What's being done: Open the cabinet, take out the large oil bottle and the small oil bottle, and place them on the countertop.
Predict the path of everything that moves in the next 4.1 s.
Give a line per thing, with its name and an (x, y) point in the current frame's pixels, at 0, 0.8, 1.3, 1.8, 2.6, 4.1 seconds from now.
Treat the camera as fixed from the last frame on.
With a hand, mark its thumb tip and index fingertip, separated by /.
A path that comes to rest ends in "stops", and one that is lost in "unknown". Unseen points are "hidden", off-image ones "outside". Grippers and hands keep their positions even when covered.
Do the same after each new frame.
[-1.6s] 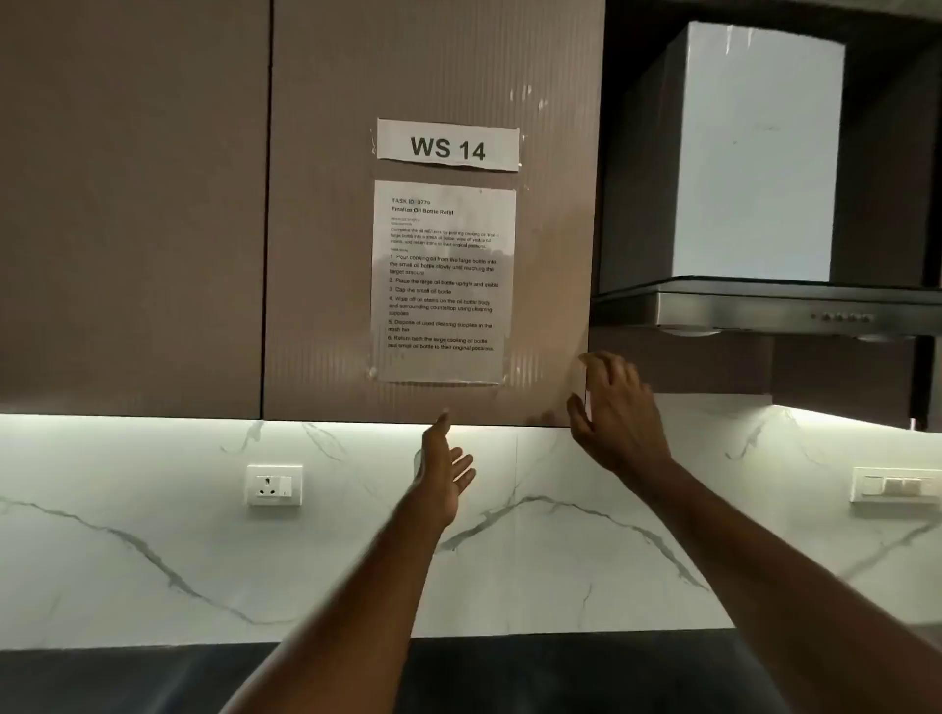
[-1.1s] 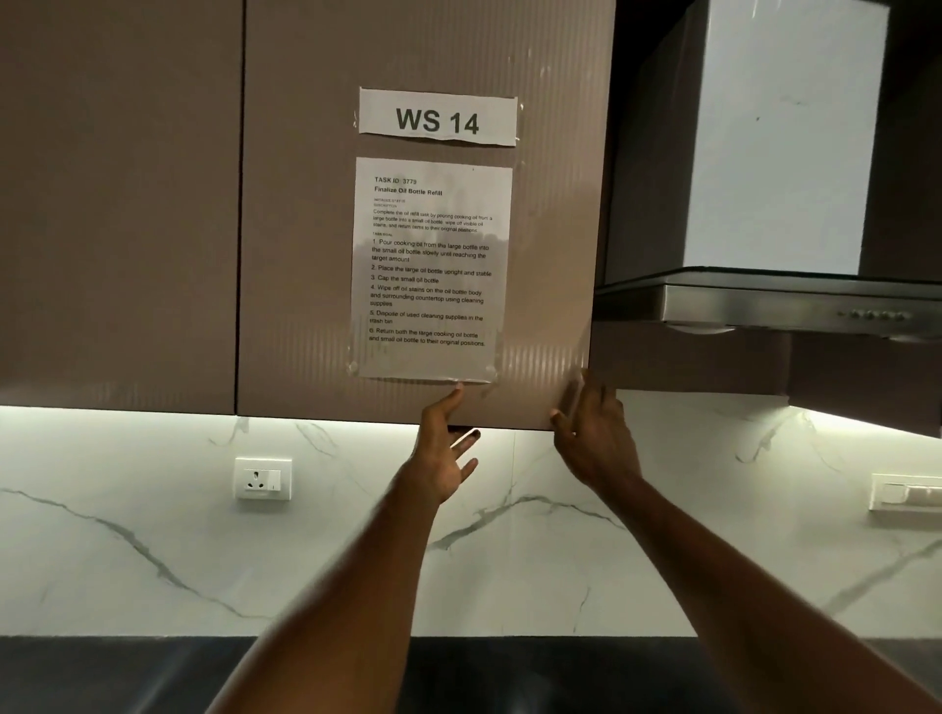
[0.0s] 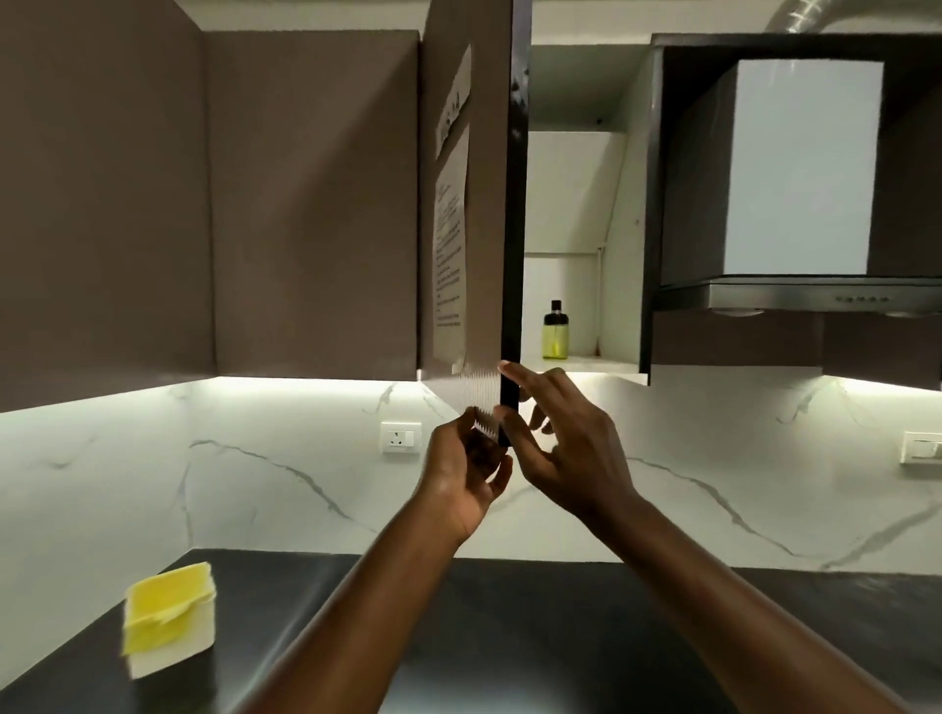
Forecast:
brown cabinet door with paper signs: (468, 191) (372, 224) stops
large clear plastic oil bottle: hidden (482, 303) (482, 303) (482, 303) (481, 307) (521, 546)
small glass oil bottle: (555, 340) (555, 340) (555, 340) (555, 340) (552, 340) (592, 567)
red bottle cap: hidden (482, 248) (482, 248) (482, 248) (483, 248) (524, 465)
black lid with yellow brush: (556, 315) (556, 315) (556, 315) (556, 315) (554, 316) (594, 529)
left hand: (483, 420)/(501, 425) (369, 450)/(409, 442) (522, 344)/(498, 316) (517, 339)/(493, 305) (500, 326)/(466, 314) (545, 585)/(504, 548)
right hand: (499, 413)/(506, 366) (464, 413)/(464, 377) (555, 360)/(558, 325) (569, 341)/(581, 317) (538, 341)/(560, 336) (571, 568)/(593, 547)

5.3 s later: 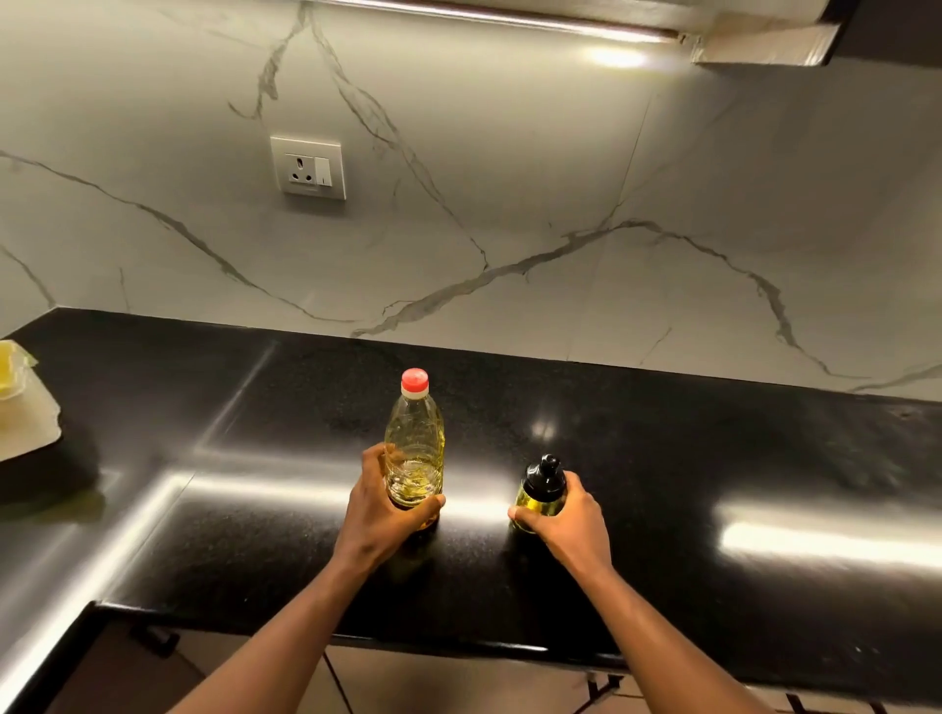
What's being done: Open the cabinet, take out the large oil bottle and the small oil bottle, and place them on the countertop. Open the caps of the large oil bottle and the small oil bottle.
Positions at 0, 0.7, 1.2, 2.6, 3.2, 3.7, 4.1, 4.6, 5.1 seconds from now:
left hand: (444, 502)/(396, 450) (388, 384)/(300, 303) unknown
right hand: (505, 511)/(545, 481) (522, 377)/(565, 304) unknown

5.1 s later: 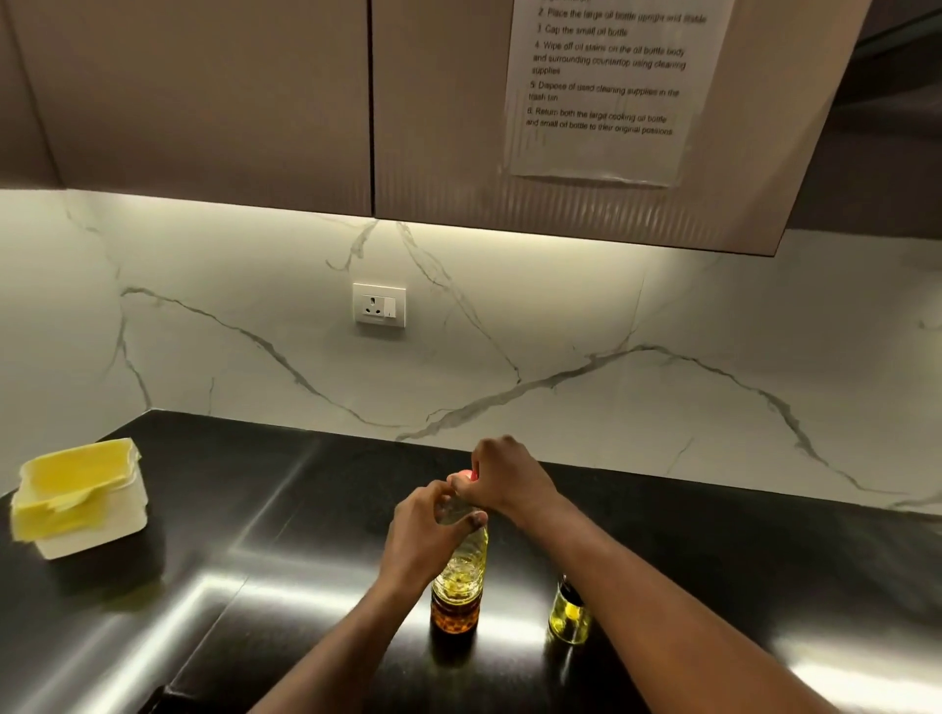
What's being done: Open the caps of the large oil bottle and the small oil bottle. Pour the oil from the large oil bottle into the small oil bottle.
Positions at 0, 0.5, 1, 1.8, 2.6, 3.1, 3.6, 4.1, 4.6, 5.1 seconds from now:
small glass oil bottle: (570, 618) (570, 618) (570, 618) hidden (579, 623) (579, 621) (576, 617) (597, 598) (579, 603) (579, 603)
red bottle cap: (469, 476) (466, 474) (466, 467) (654, 529) (671, 686) stops
black lid with yellow brush: (568, 589) (568, 589) (568, 589) hidden (581, 582) (580, 577) (573, 573) (658, 539) (680, 616) (696, 627)
left hand: (487, 516)/(463, 493) (486, 515)/(466, 489) (486, 514)/(461, 489) (649, 597)/(648, 571) (607, 657)/(601, 639) (603, 616)/(552, 533) (600, 600)/(557, 544) (642, 578)/(605, 542) (664, 623)/(661, 598) (657, 639)/(652, 610)
right hand: (450, 478)/(477, 481) (445, 479)/(471, 467) (455, 483)/(457, 472) (650, 541)/(662, 545) (677, 699)/(665, 671) (567, 572)/(591, 562) (576, 578)/(568, 562) (666, 538)/(664, 523) (688, 627)/(696, 627) (702, 636)/(707, 630)

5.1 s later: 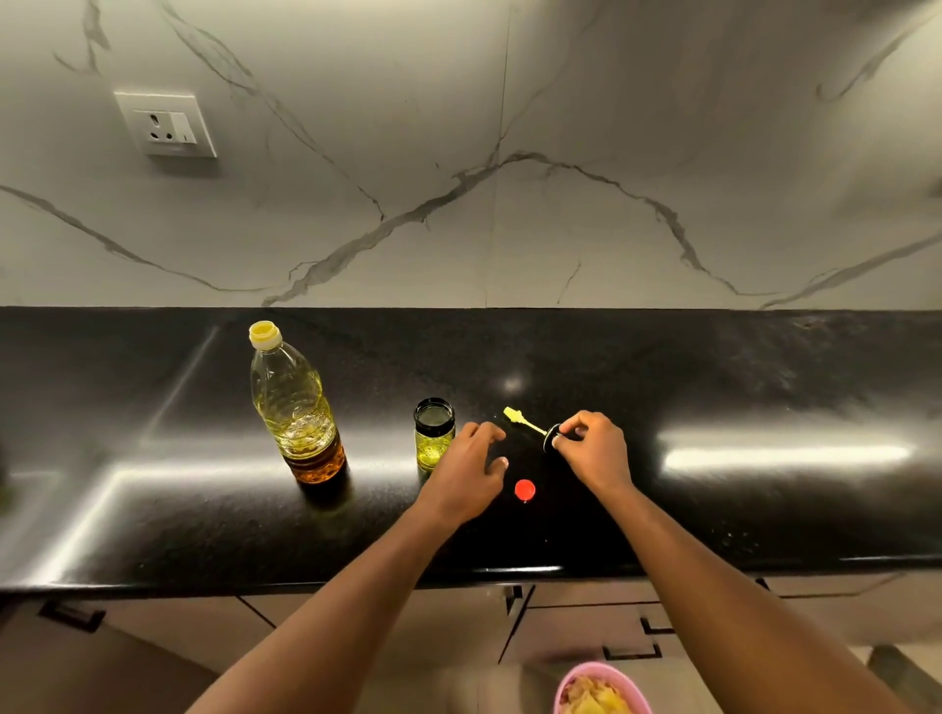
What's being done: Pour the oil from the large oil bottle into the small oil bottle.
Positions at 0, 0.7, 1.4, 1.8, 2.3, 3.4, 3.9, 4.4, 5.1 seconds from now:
large clear plastic oil bottle: (296, 411) (296, 411) (288, 405) (287, 409) (302, 456) (320, 458) (318, 445) (314, 440) (311, 438)
left hand: (504, 455)/(503, 430) (256, 358)/(248, 332) (272, 442)/(250, 379) (294, 451)/(283, 374) (298, 493)/(310, 416) (310, 490)/(332, 428) (312, 478)/(337, 426) (305, 473)/(333, 424) (302, 472)/(333, 423)
right hand: (555, 444)/(559, 438) (302, 382)/(315, 333) (234, 405)/(299, 356) (238, 382)/(310, 351) (294, 412)/(351, 406) (341, 409)/(366, 428) (349, 399)/(374, 423) (343, 393)/(380, 420) (342, 390)/(378, 416)

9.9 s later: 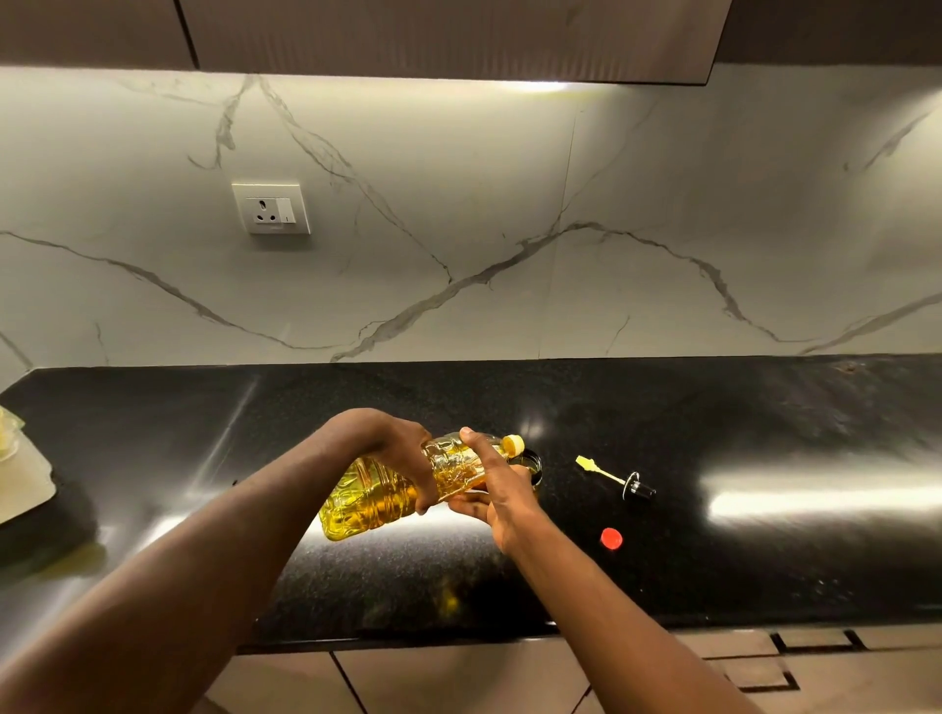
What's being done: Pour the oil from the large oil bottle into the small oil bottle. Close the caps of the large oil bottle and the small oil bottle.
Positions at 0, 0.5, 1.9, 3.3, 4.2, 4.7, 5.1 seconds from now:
large clear plastic oil bottle: (415, 480) (416, 479) (419, 477) (422, 481) (431, 495) (429, 490) (416, 457)
left hand: (425, 510)/(428, 462) (428, 509)/(431, 464) (427, 505)/(432, 463) (434, 513)/(437, 466) (443, 528)/(442, 478) (450, 524)/(440, 466) (442, 491)/(418, 442)
right hand: (459, 434)/(476, 458) (460, 433)/(477, 456) (466, 431)/(478, 453) (468, 434)/(480, 459) (462, 448)/(478, 462) (450, 442)/(470, 445) (394, 431)/(431, 399)

